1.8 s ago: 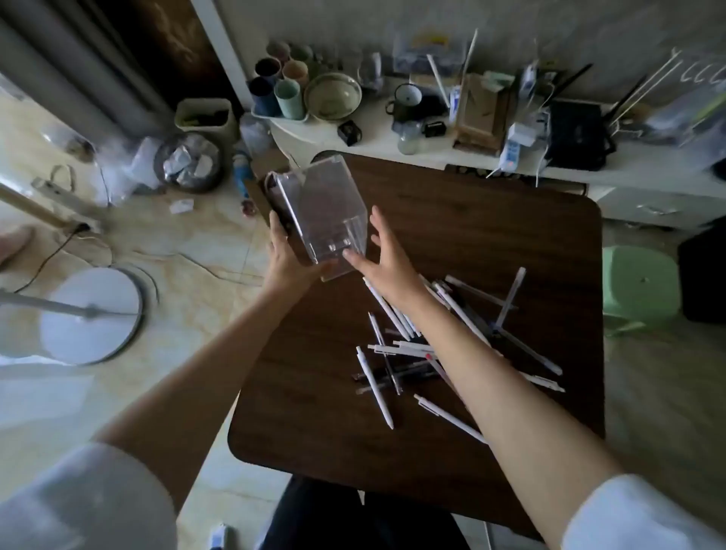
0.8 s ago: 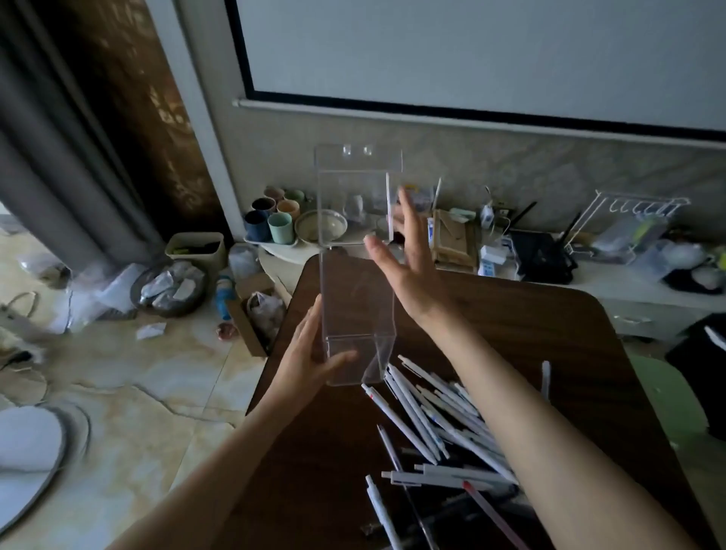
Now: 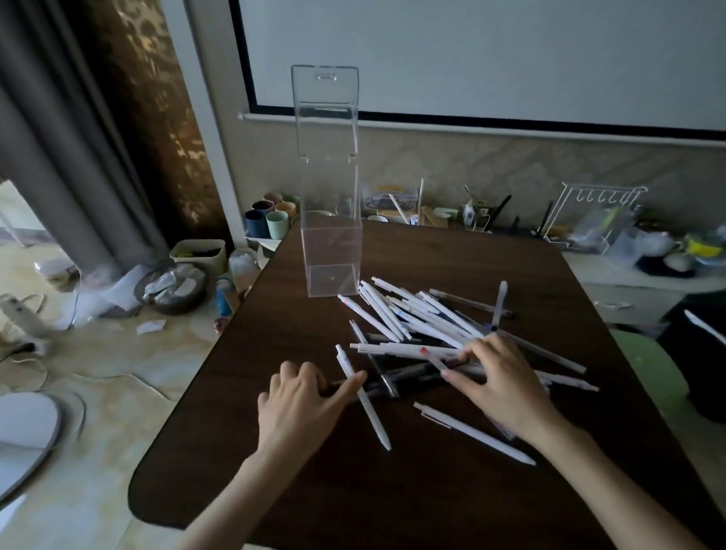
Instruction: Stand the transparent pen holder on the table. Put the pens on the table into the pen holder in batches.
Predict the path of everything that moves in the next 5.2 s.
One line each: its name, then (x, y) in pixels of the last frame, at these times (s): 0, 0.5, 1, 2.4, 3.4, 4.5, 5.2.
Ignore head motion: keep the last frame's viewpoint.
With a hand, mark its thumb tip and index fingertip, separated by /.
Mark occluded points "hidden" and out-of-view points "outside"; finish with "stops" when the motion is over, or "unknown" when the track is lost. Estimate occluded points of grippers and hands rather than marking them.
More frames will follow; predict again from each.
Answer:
white pen with blue mark: (363, 397) (312, 349) (293, 146) hidden hidden hidden hidden
translucent pen with red tip: (463, 389) (427, 329) (353, 149) (340, 255) stops
white click pen: (474, 433) (474, 433) hidden (457, 387) (386, 195) hidden hidden
black and white pen pair: hidden hidden hidden (361, 345) (293, 234) (328, 250) (328, 250)
bunch of black pens: (397, 383) (397, 383) (397, 383) (397, 383) (397, 383) (397, 383) (365, 364)
left hand: (362, 376)/(324, 393) (320, 336)/(327, 348) (298, 135)/(294, 138) (389, 369)/(389, 330) (296, 233)/(311, 243) (326, 214)/(309, 195) (349, 368)/(348, 342)
right hand: (442, 372)/(458, 362) (426, 336)/(412, 335) (349, 142)/(349, 147) (457, 387)/(456, 389) (384, 188)/(385, 186) (380, 213)/(379, 195) (369, 313)/(395, 293)

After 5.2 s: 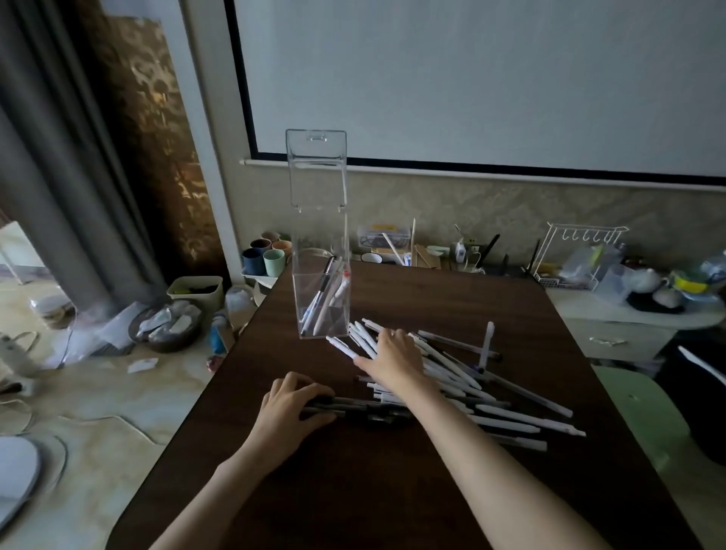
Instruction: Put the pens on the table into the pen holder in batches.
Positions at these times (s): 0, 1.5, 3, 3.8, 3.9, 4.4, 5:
bunch of black pens: (352, 408) (301, 388) (325, 283) hidden hidden hidden hidden
bunch of white pens: (388, 352) (383, 275) (373, 214) (305, 300) (305, 300) (305, 300) hidden
black pen with clear barrel: hidden (304, 443) (304, 443) (304, 443) (304, 443) (295, 424) hidden
white click pen: hidden (393, 405) (393, 405) (393, 405) (393, 405) (392, 402) (366, 259)
left hand: (337, 412)/(336, 385) (303, 366)/(294, 369) (332, 296)/(297, 261) (308, 340)/(277, 326) (307, 362)/(278, 371) (304, 372)/(292, 391) (308, 252)/(289, 232)
right hand: (358, 355)/(384, 334) (374, 276)/(370, 289) (361, 214)/(360, 211) (366, 294)/(361, 290) (379, 329)/(378, 334) (379, 376)/(390, 389) (367, 247)/(368, 253)

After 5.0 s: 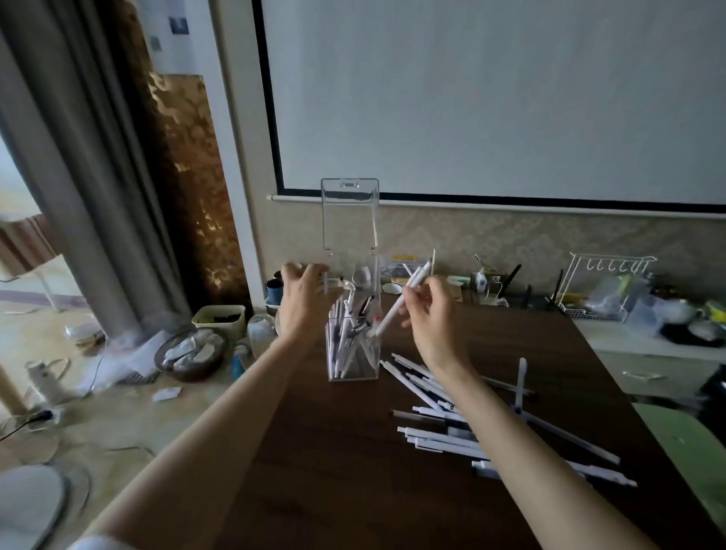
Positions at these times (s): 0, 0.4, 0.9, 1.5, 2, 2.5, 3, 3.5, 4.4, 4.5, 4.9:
white click pen: (403, 298) (360, 324) hidden hidden hidden hidden hidden hidden hidden hidden hidden
bunch of white and gray pens: hidden hidden (532, 488) (532, 488) (501, 489) (487, 478) (488, 415) (445, 380) (374, 259) (366, 271) (357, 329)
bunch of white pens: (442, 442) (442, 442) (442, 442) (404, 428) (394, 427) (365, 424) (366, 444) (338, 455) (283, 326) (280, 289) (322, 256)
left hand: (344, 290)/(326, 270) (357, 339)/(324, 293) (412, 431)/(378, 400) (423, 426)/(405, 391) (446, 479)/(427, 425) (395, 458)/(391, 430) (394, 437)/(393, 423) (350, 459)/(341, 422) (290, 305)/(295, 323) (284, 274)/(289, 291) (327, 238)/(326, 257)
right hand: (404, 287)/(404, 293) (360, 303)/(368, 289) (508, 404)/(514, 379) (492, 414)/(497, 398) (465, 479)/(469, 449) (479, 477)/(479, 473) (472, 419)/(460, 414) (431, 368)/(423, 372) (359, 250)/(360, 267) (348, 268)/(354, 288) (358, 289)/(363, 275)

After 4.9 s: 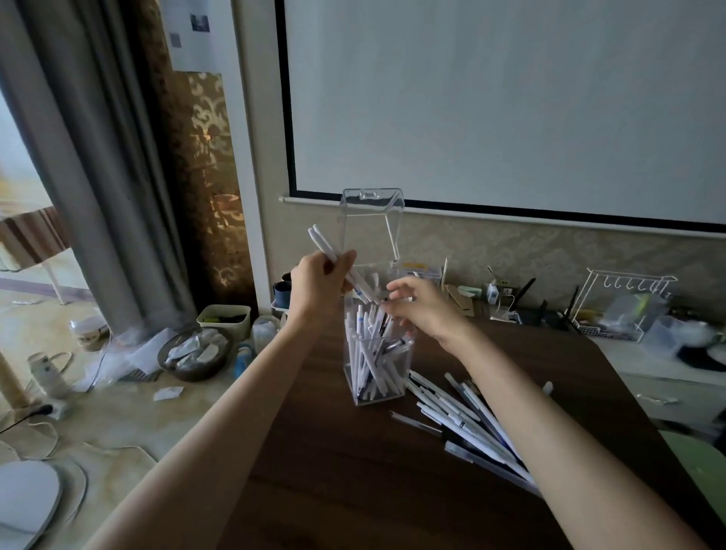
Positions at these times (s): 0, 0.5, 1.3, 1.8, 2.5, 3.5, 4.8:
bunch of white pens: (344, 268) (370, 339) hidden hidden hidden hidden hidden
small bunch of white pens: hidden hidden (447, 424) (447, 424) (439, 412) (411, 402) (381, 318)
bunch of white and black pens: hidden hidden (470, 425) (480, 431) (553, 416) (499, 412) (475, 354)
left hand: (350, 249)/(347, 269) (391, 320)/(338, 276) (386, 388)/(334, 346) (411, 434)/(398, 415) (450, 405)/(407, 399) (404, 415)/(409, 423) (390, 304)/(378, 280)
right hand: (379, 304)/(384, 289) (452, 349)/(449, 338) (468, 444)/(470, 434) (485, 446)/(489, 439) (547, 438)/(538, 445) (470, 417)/(474, 396) (450, 372)/(444, 377)

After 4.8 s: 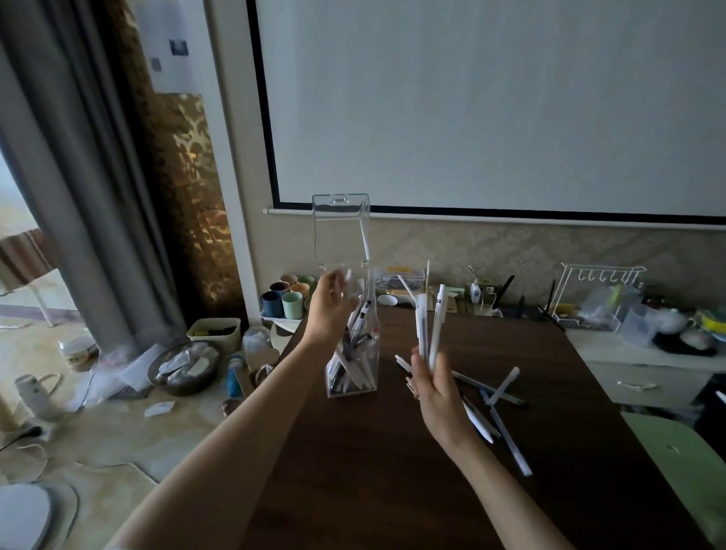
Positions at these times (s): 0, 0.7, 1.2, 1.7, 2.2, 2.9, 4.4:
bunch of white and black pens: (430, 338) (356, 270) (336, 308) (353, 313) (346, 337) hidden hidden
bunch of white pens: hidden hidden hidden (432, 404) (432, 404) (436, 397) (338, 244)
bunch of translucent pens: (499, 395) (499, 395) (499, 395) (499, 395) (499, 395) (494, 391) (436, 318)
left hand: (357, 299)/(346, 278) (357, 359)/(318, 309) (351, 354)/(322, 310) (358, 348)/(320, 303) (347, 361)/(314, 335) (463, 403)/(446, 382) (343, 239)/(352, 230)
right hand: (409, 356)/(405, 362) (350, 277)/(355, 277) (340, 292)/(339, 292) (366, 290)/(369, 291) (418, 331)/(408, 324) (479, 390)/(484, 389) (422, 307)/(424, 335)

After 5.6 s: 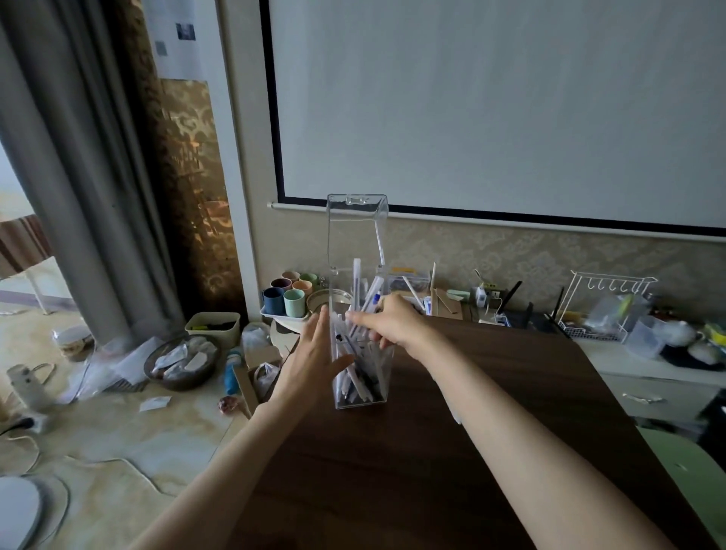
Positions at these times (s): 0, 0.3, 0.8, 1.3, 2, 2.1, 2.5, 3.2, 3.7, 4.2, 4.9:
bunch of translucent pens: (364, 308) (360, 320) (357, 315) (357, 339) hidden hidden hidden hidden hidden hidden hidden
white and blue pen pair: hidden hidden hidden hidden (448, 397) (448, 397) (461, 393) (476, 402) (451, 444) (445, 444) (391, 339)
bunch of black, white and clear pens: hidden hidden hidden (476, 419) (480, 423) (480, 418) (522, 425) (542, 426) (526, 453) (508, 438) (478, 360)
left hand: (354, 357)/(325, 301) (348, 360)/(327, 306) (350, 361)/(330, 305) (360, 363)/(330, 309) (416, 457)/(412, 435) (431, 442)/(431, 419) (480, 389)/(430, 369) (491, 404)/(461, 382) (467, 432)/(440, 417) (459, 429)/(456, 440) (392, 334)/(375, 311)
right hand: (348, 312)/(365, 321) (353, 285)/(365, 266) (354, 287)/(368, 272) (379, 352)/(385, 327) (468, 405)/(475, 392) (467, 411)/(467, 395) (514, 428)/(527, 404) (532, 425)/(549, 420) (512, 447)/(532, 438) (490, 419)/(487, 430) (460, 352)/(449, 361)

